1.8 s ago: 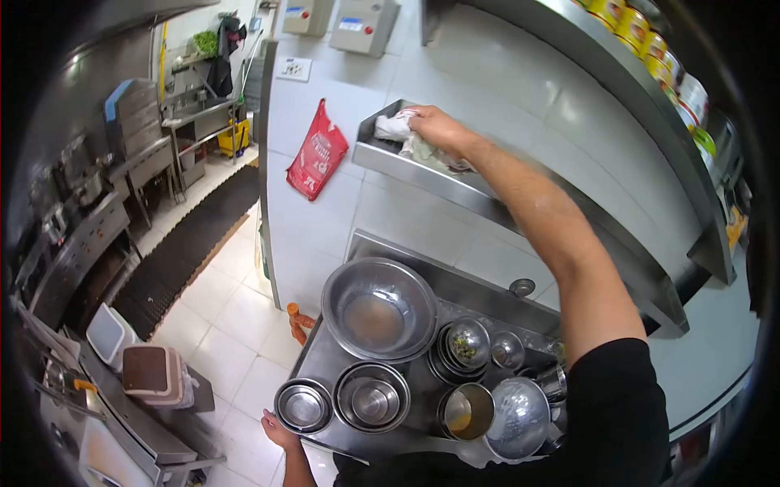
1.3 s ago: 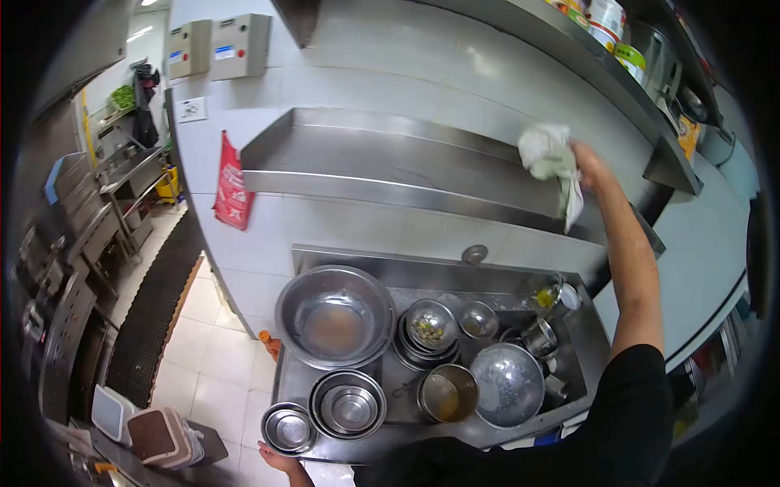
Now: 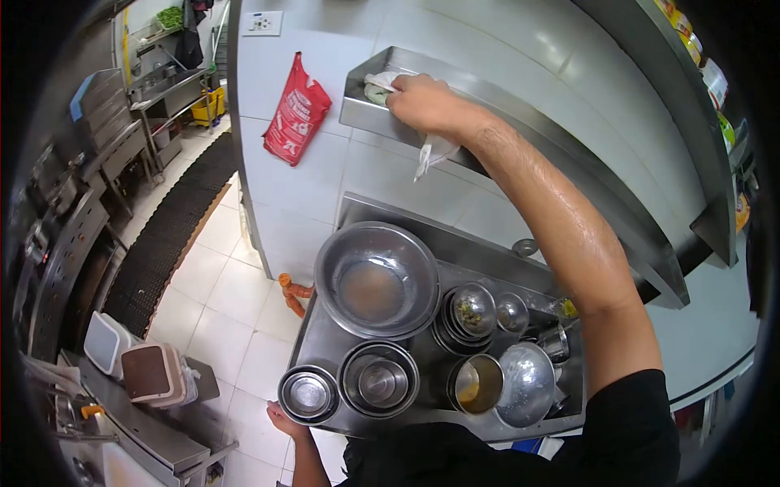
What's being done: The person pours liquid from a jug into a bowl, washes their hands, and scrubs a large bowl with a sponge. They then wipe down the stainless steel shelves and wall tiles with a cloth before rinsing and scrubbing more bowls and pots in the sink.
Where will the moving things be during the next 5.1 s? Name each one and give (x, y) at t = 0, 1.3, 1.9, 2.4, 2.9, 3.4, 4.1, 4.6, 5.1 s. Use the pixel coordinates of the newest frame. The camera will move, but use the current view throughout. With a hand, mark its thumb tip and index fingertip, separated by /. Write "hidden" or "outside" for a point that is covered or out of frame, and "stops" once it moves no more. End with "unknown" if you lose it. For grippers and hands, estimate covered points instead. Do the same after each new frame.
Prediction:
light green cloth: (377, 93) (378, 93) (443, 96) (435, 102) (425, 110) hidden hidden hidden hidden
white cloth: (433, 149) (445, 132) (389, 80) (404, 78) hidden hidden hidden hidden (436, 94)
left hand: (269, 402)/(282, 406) (270, 402)/(282, 407) (269, 403)/(281, 407) (269, 404)/(278, 407) (269, 405)/(276, 407) (286, 458)/(290, 458) unknown
right hand: (397, 99)/(398, 99) (378, 84)/(372, 92) (436, 66)/(429, 71) (403, 84)/(407, 69) (369, 87)/(368, 93) (452, 120)/(454, 104) unknown

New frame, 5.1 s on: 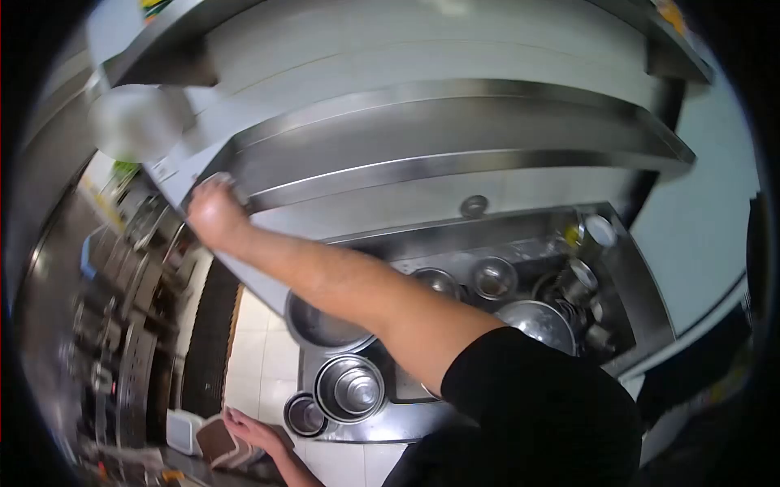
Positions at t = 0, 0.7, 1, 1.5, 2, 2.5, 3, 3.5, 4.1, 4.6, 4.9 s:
light green cloth: hidden (659, 182) (669, 144) (651, 147) (474, 122) (263, 154) (210, 201) (219, 224) (293, 162) (624, 177) (670, 166)
white cloth: (219, 183) (667, 144) (667, 107) (634, 121) (433, 101) (232, 154) (189, 210) (179, 202) (281, 169) (625, 139) (660, 144)
left hand: (233, 413)/(228, 413) (320, 405)/(303, 409) (358, 416)/(346, 422) (366, 485)/outside (316, 437)/(322, 428) (314, 429)/(313, 429) (314, 435)/(322, 435) (313, 437)/(324, 434) (315, 438)/(324, 439) (314, 427)/(321, 430) (313, 428)/(319, 431)
right hand: (206, 219)/(211, 208) (675, 152)/(678, 146) (669, 116)/(668, 106) (633, 124)/(630, 116) (434, 109)/(434, 97) (234, 161)/(236, 149) (188, 208)/(192, 208) (179, 208)/(185, 195) (304, 203)/(291, 179) (634, 142)/(637, 135) (667, 151)/(671, 152)

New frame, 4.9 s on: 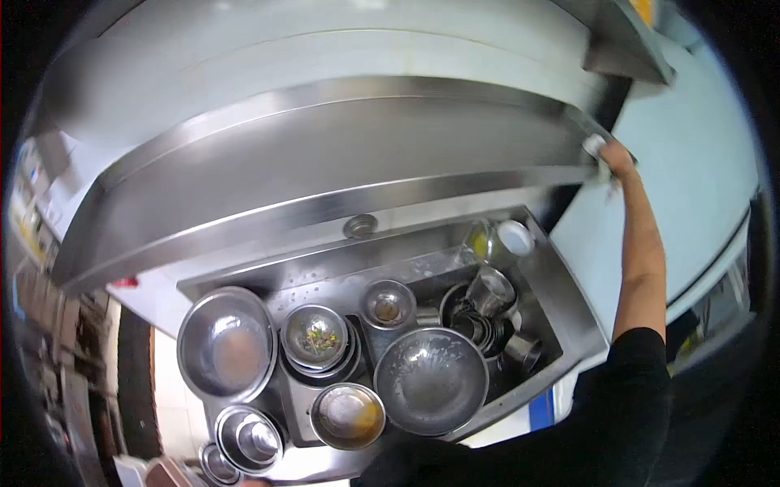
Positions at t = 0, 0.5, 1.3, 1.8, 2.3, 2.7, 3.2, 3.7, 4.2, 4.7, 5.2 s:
light green cloth: (604, 170) (490, 127) hidden hidden hidden (612, 164) (492, 5) outside (126, 131) (185, 111) (269, 97)
white cloth: (594, 146) (459, 96) (387, 121) (282, 172) (549, 133) (606, 137) outside hidden hidden hidden (236, 53)
right hand: (602, 155)/(606, 155) (461, 108)/(466, 105) (67, 284)/(74, 276) (304, 188)/(309, 163) unknown

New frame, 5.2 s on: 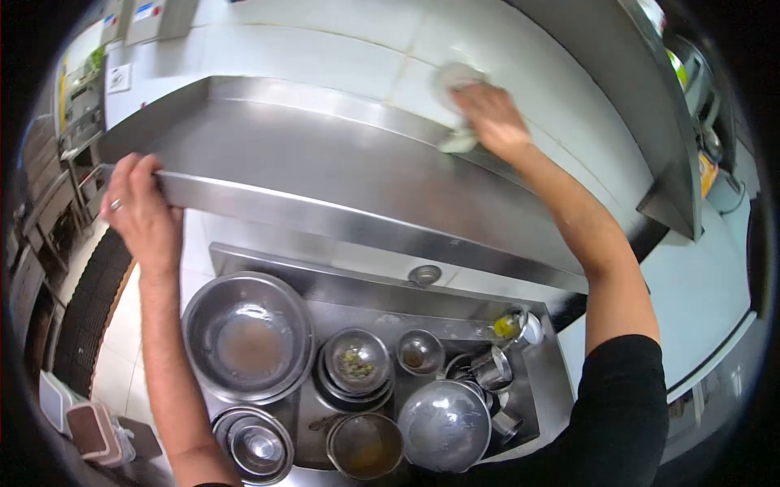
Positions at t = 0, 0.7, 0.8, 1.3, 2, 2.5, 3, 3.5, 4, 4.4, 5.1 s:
light green cloth: (461, 136) (575, 153) (600, 170) (606, 224) (570, 221) (565, 234) (283, 121) (150, 154) (262, 294) (609, 315) (561, 423)
white cloth: (456, 79) (585, 184) (593, 193) (618, 226) (572, 197) (550, 208) (219, 110) (89, 163) (208, 184) (627, 282) (552, 395)
left hand: (161, 190)/(153, 158) (516, 272)/(543, 258) (517, 271)/(542, 259) (522, 263)/(537, 254) (510, 274)/(535, 255) (523, 328)/(552, 301) (191, 472)/(160, 461) (181, 469)/(149, 456) (262, 465)/(230, 452) (375, 469)/(348, 460) (563, 417)/(556, 393)
right hand: (478, 115)/(461, 92) (592, 132)/(593, 113) (616, 155)/(620, 140) (619, 202)/(631, 200) (571, 199)/(561, 181) (549, 207)/(550, 206) (230, 109)/(242, 106) (103, 153)/(120, 163) (220, 215)/(234, 184) (616, 293)/(627, 281) (571, 395)/(564, 388)

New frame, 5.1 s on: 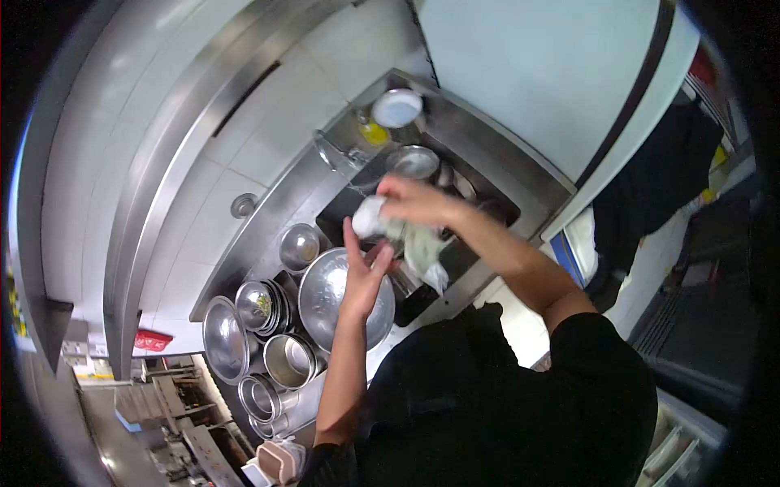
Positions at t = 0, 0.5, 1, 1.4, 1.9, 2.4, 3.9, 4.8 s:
light green cloth: (419, 243) (428, 249) (442, 230) (497, 212) (539, 164) (561, 119) (387, 101) (361, 130)
white cloth: (372, 217) (405, 230) (417, 217) (514, 205) (530, 207) (530, 233) (495, 216) (495, 216)
left hand: (386, 250)/(351, 224) (388, 232)/(392, 227) (411, 216)/(423, 210) (487, 194)/(490, 189) (513, 174)/(517, 183) (537, 205)/(536, 196) (369, 204)/(376, 203) (351, 158)/(371, 151)
right hand: (383, 205)/(383, 194) (436, 256)/(438, 245) (486, 201)/(492, 199) (516, 184)/(524, 170) (550, 161)/(544, 153) (564, 93)/(557, 99) (372, 77)/(376, 74) (366, 106)/(354, 105)

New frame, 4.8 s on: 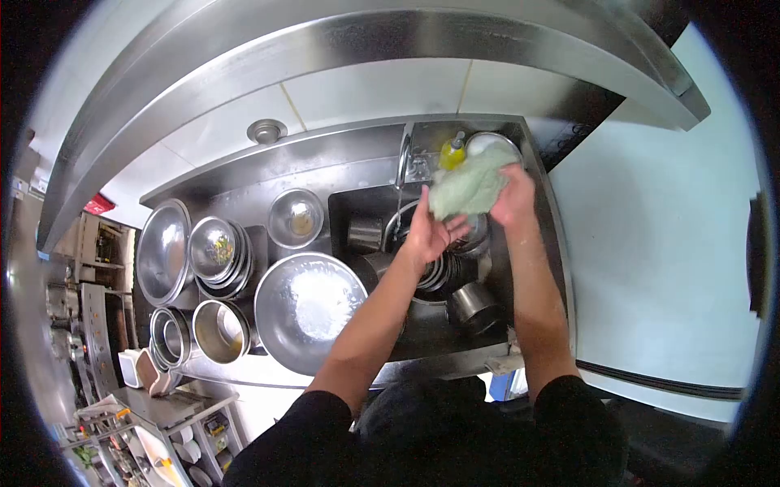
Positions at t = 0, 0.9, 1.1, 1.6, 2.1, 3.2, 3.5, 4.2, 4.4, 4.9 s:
light green cloth: (469, 185) (399, 207) (400, 213) (394, 230) (410, 219) (392, 246) (394, 245) (400, 242) (401, 241) (390, 218)
left hand: (427, 191)/(449, 196) (394, 203)/(395, 199) (392, 203)/(394, 196) (390, 184)/(396, 193) (405, 223)/(404, 227) (374, 190)/(390, 195) (389, 191)/(397, 200) (386, 190)/(393, 191) (388, 196)/(395, 199) (383, 199)/(385, 195)
right hand: (498, 169)/(485, 151) (411, 181)/(430, 161) (411, 188)/(425, 170) (399, 184)/(396, 181) (431, 155)/(422, 158) (381, 184)/(385, 190) (393, 179)/(378, 189) (388, 186)/(390, 193) (394, 187)/(390, 198) (395, 191)/(400, 192)

